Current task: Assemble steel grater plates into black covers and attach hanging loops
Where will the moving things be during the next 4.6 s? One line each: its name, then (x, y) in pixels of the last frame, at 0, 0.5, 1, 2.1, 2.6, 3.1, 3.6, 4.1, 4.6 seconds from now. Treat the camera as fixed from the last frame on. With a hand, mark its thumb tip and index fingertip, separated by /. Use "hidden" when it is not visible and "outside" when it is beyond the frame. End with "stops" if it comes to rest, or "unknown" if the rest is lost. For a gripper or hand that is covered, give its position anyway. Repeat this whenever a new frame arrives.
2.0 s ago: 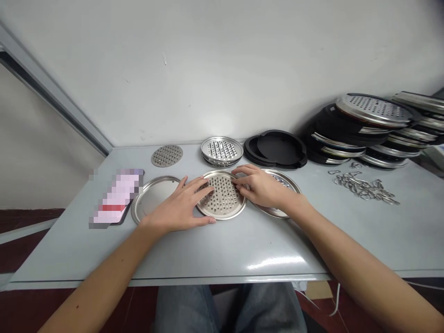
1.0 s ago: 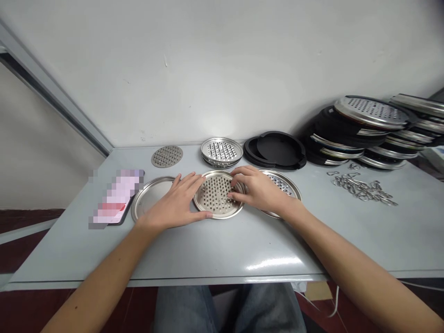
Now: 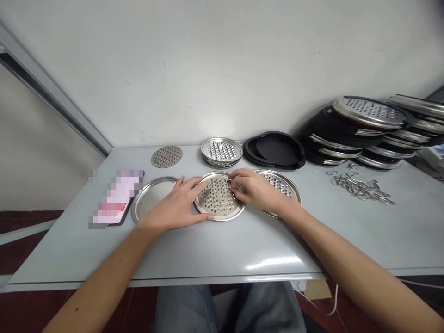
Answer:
right hand: (236, 190)/(234, 193) (236, 187)/(235, 194) (235, 187)/(234, 193) (243, 182)/(237, 182) (240, 186)/(235, 188) (236, 187)/(234, 188) (236, 188)/(232, 188) (241, 188)/(231, 190) (244, 184)/(232, 182)

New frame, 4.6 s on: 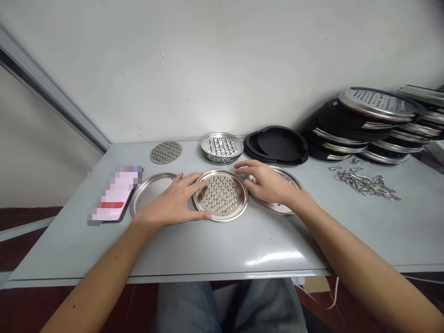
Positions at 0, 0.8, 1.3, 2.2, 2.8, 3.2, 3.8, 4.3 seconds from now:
left hand: (210, 217)/(210, 183) (211, 217)/(210, 179) (211, 216)/(210, 178) (211, 217)/(209, 178) (200, 181)/(200, 177) (201, 181)/(203, 178) (199, 180)/(204, 178) (197, 177)/(204, 178)
right hand: (245, 180)/(233, 178) (243, 186)/(236, 191) (243, 184)/(232, 186) (239, 185)/(230, 184) (230, 189)/(223, 183) (226, 187)/(218, 182) (216, 189)/(213, 190) (216, 186)/(214, 191)

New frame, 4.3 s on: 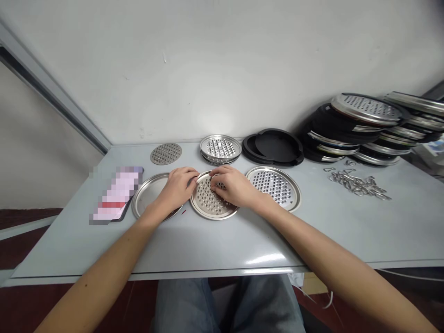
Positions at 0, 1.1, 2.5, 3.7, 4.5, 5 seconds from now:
flat perforated steel disc: (214, 196) (234, 170) (233, 173) (233, 174) (232, 176) (234, 170)
left hand: (197, 177)/(203, 178) (200, 181)/(201, 178) (197, 181)/(200, 181) (195, 185)/(195, 191) (195, 185)/(196, 191) (193, 188)/(198, 189)
right hand: (215, 186)/(213, 190) (239, 161)/(237, 165) (237, 165)/(235, 169) (236, 167)/(234, 171) (236, 168)/(233, 171) (241, 163)/(238, 167)

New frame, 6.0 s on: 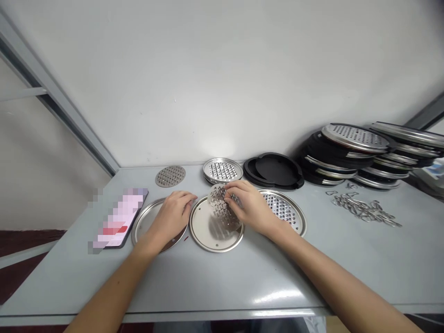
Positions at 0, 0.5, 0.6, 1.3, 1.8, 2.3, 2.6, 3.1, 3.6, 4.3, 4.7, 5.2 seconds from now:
flat perforated steel disc: (223, 203) (219, 217) (220, 219) (222, 226) (220, 227) (220, 225) (220, 225) (220, 225) (220, 224) (222, 220) (218, 230) (219, 227)
left hand: (191, 201)/(199, 200) (194, 204)/(199, 202) (196, 206)/(198, 202) (199, 208)/(202, 205) stops
right hand: (228, 198)/(224, 201) (220, 207)/(220, 211) (221, 208)/(221, 213) (222, 213)/(222, 218) (222, 211)/(218, 213) (238, 198)/(233, 197) (238, 208)/(233, 210) (238, 213)/(227, 215) (223, 215)/(221, 218) (226, 205)/(225, 210) (221, 216)/(219, 221) (224, 213)/(223, 217)

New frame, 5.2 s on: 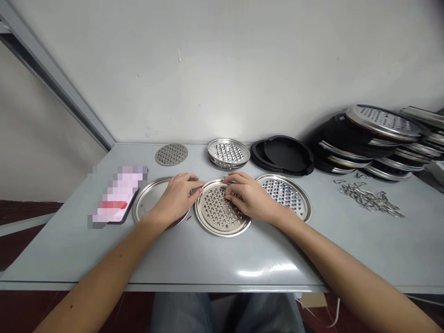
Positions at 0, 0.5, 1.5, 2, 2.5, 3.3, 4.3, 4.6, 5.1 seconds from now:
left hand: (201, 188)/(208, 188) (201, 188)/(208, 189) (202, 189)/(208, 189) (201, 190)/(206, 190) (201, 188)/(207, 190) (204, 188)/(206, 188) (213, 203)/(215, 189) (214, 212)/(217, 196) (214, 214)/(217, 192)
right hand: (228, 195)/(227, 199) (229, 194)/(228, 199) (230, 195)/(229, 199) (229, 198)/(229, 202) (229, 196)/(222, 192) (226, 202)/(223, 203) (234, 198)/(228, 193) (234, 205)/(228, 193) (239, 200)/(230, 185)

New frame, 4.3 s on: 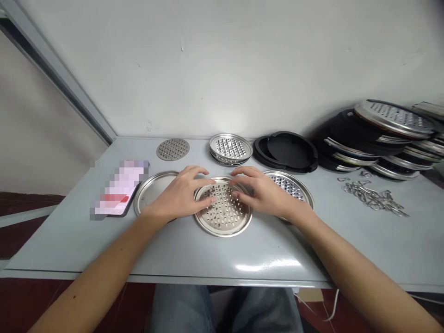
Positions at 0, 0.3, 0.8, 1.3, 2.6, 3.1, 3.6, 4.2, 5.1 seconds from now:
flat perforated steel disc: (223, 206) (223, 206) (223, 205) (224, 201) (226, 191) stops
shallow round steel tray: (223, 207) (223, 207) (223, 206) (224, 203) (226, 192) stops
left hand: (214, 198)/(216, 185) (216, 207)/(218, 191) (216, 209)/(218, 187) (216, 205)/(216, 183) (213, 216)/(218, 192) (215, 215)/(219, 184) (211, 199)/(209, 180) (212, 193)/(209, 180) (209, 190)/(209, 180)
right hand: (236, 194)/(230, 188) (236, 200)/(229, 188) (241, 195)/(232, 180) (243, 198)/(236, 184) (248, 186)/(240, 171) (248, 174)/(242, 161) (239, 161)/(237, 162) (243, 157)/(238, 160) (251, 155)/(246, 157)

